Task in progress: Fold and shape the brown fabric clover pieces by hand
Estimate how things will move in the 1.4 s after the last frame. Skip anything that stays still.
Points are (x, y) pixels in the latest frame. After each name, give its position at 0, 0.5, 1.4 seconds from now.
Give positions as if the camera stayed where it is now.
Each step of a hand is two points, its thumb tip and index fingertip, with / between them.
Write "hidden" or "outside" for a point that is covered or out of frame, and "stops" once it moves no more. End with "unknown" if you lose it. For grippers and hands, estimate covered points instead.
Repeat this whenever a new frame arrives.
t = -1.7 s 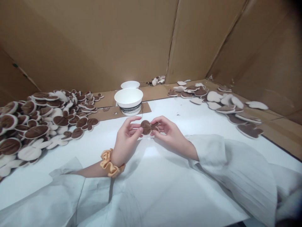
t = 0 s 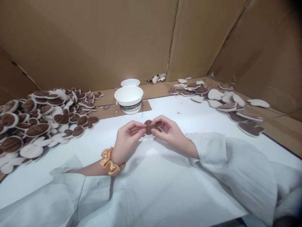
brown fabric clover piece: (152, 127) (152, 125) (134, 117)
left hand: (147, 129)/(146, 128) (148, 131)/(145, 126) (128, 121)/(125, 119)
right hand: (154, 130)/(152, 126) (153, 129)/(153, 126) (154, 128)/(155, 115)

